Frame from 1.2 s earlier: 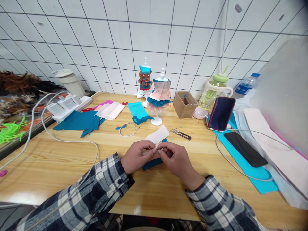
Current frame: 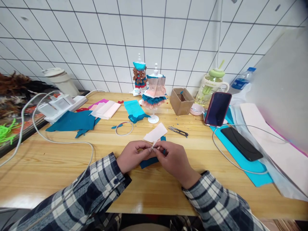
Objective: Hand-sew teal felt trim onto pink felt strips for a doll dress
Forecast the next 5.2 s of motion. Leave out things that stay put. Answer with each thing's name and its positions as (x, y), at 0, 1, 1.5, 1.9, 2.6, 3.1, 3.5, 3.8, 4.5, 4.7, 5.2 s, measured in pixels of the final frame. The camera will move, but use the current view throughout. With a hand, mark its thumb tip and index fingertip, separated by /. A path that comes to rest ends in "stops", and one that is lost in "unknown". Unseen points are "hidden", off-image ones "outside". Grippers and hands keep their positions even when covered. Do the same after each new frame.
layered pink and teal fabric strip: (154, 141) (154, 140) (153, 151) (146, 151) (144, 141) (138, 137) (135, 133) (136, 135) (137, 138) (138, 138) (141, 143)
thin white tape backing strip: (154, 144) (153, 146) (158, 145) (168, 135) (183, 97) hidden hidden hidden hidden hidden hidden
thin white tape backing strip: hidden hidden hidden hidden hidden hidden (131, 142) (132, 143) (132, 144) (133, 145) (134, 151)
left hand: (154, 149)/(156, 152) (155, 150)/(154, 154) (153, 151)/(152, 155) (140, 146)/(139, 148) (129, 142)/(130, 140) (131, 133)/(139, 126) (128, 133)/(138, 125) (135, 134)/(144, 129) (135, 134)/(144, 131) (135, 133)/(145, 132) (141, 139)/(146, 130)
right hand: (155, 151)/(153, 149) (155, 152)/(154, 152) (161, 144)/(161, 145) (171, 136)/(171, 138) (185, 97)/(183, 99) (190, 105)/(187, 92) (187, 100)/(187, 90) (184, 97)/(184, 99) (192, 105)/(188, 92) (172, 119)/(169, 121) (147, 139)/(150, 146)

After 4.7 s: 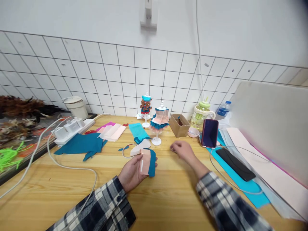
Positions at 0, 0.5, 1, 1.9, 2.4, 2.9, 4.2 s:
layered pink and teal fabric strip: (146, 159) (151, 164) (160, 162) (167, 172) (173, 176) (177, 175) (174, 173)
thin white tape backing strip: (142, 166) (145, 172) (159, 170) hidden hidden hidden hidden
left hand: (144, 154)/(153, 153) (151, 160)/(153, 151) (156, 171)/(160, 161) (159, 180)/(166, 178) (160, 182)/(168, 178) (173, 182)/(174, 171) (175, 183)/(178, 165)
right hand: (175, 140)/(172, 142) (156, 160)/(158, 166) (161, 157)/(161, 158) (167, 158)/(165, 156) (181, 159)/(177, 157) (179, 181)/(186, 179) (189, 176)/(182, 166)

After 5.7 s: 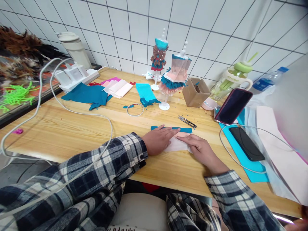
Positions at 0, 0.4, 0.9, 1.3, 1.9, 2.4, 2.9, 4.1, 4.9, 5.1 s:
layered pink and teal fabric strip: (175, 139) (175, 139) (175, 139) (175, 139) (167, 137) (164, 131) (174, 121) (169, 122) (171, 119) (171, 119)
left hand: (170, 142)/(179, 132) (170, 141)/(179, 131) (164, 148)/(173, 138) (168, 155)/(177, 138) (166, 137)/(164, 118) (156, 124)/(158, 110) (166, 140)/(159, 142) (168, 128)/(166, 131) (169, 129)/(168, 131) (169, 130)/(169, 132)
right hand: (190, 144)/(176, 138) (189, 145)/(175, 139) (187, 144)/(175, 139) (186, 142)/(175, 137) (185, 138)/(181, 134) (176, 129)/(177, 128) (181, 118)/(184, 113) (181, 117)/(184, 108) (171, 130)/(168, 130) (169, 130)/(166, 129)

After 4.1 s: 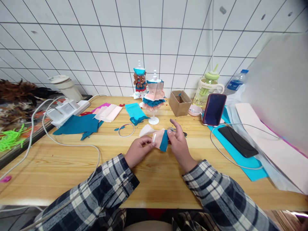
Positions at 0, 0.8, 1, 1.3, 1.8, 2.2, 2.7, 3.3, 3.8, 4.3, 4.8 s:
layered pink and teal fabric strip: (158, 137) (159, 134) (159, 134) (159, 134) (159, 134) (159, 135) (160, 135) (161, 135) (160, 142) (164, 141) (161, 144)
thin white tape backing strip: (154, 137) (156, 137) (157, 138) (156, 139) (157, 139) (155, 140) (156, 139) (158, 141) (162, 140) (176, 129) (182, 101)
left hand: (158, 144)/(157, 146) (158, 145)/(159, 146) (159, 145)/(160, 147) (158, 146)/(159, 147) (158, 146)/(159, 148) (157, 145)/(157, 148) (155, 145)/(157, 148) (157, 146)/(158, 150) (159, 148)/(160, 151) (159, 151)/(161, 154) (156, 156)/(159, 155)
right hand: (167, 130)/(170, 121) (160, 146)/(158, 146) (159, 146)/(156, 145) (159, 145)/(158, 146) (159, 144)/(158, 145) (158, 146)/(155, 146) (157, 147)/(154, 146) (158, 147)/(157, 148) (165, 140)/(165, 141) (180, 127)/(180, 128) (185, 99)/(186, 100)

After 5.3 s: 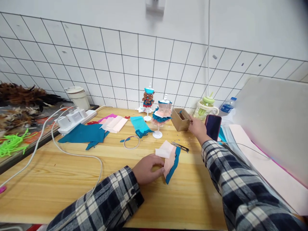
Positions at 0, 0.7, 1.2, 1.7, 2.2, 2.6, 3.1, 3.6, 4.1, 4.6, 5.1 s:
layered pink and teal fabric strip: (169, 159) (164, 159) (163, 160) stops
left hand: (166, 171)/(167, 170) (157, 164)/(157, 164) (148, 149)/(148, 142) (154, 152)/(163, 146) (150, 154)/(149, 155) (148, 155)/(154, 154) (151, 156)/(153, 157) (151, 159)/(153, 162) (150, 161)/(152, 162) (150, 159)/(152, 161) (149, 162)/(152, 164)
right hand: (191, 122)/(188, 116) (174, 155)/(172, 153) (174, 154)/(174, 154) (168, 158)/(166, 155) (169, 158)/(166, 156) (169, 158)/(165, 156) stops

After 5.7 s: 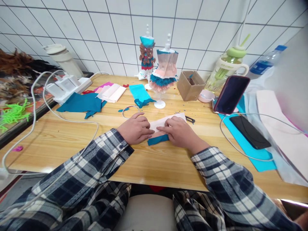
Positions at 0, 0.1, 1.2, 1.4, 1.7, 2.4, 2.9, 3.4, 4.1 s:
layered pink and teal fabric strip: (160, 130) (160, 130) (160, 130) (160, 130) (160, 130) (163, 129) (165, 142) (162, 152) (160, 150)
left hand: (151, 135)/(154, 134) (151, 135)/(154, 134) (157, 144)/(161, 126) (154, 144)/(158, 125) (151, 138)/(155, 117) (145, 128)/(151, 130) (156, 135)/(152, 125) (163, 121)/(159, 106) (168, 133)/(171, 130)
right hand: (166, 132)/(158, 130) (166, 133)/(157, 131) (166, 130)/(166, 116) (167, 130)/(167, 117) (178, 120)/(175, 110) (170, 130)/(167, 127) (172, 119)/(171, 112) (169, 122)/(169, 119) (168, 124)/(169, 115)

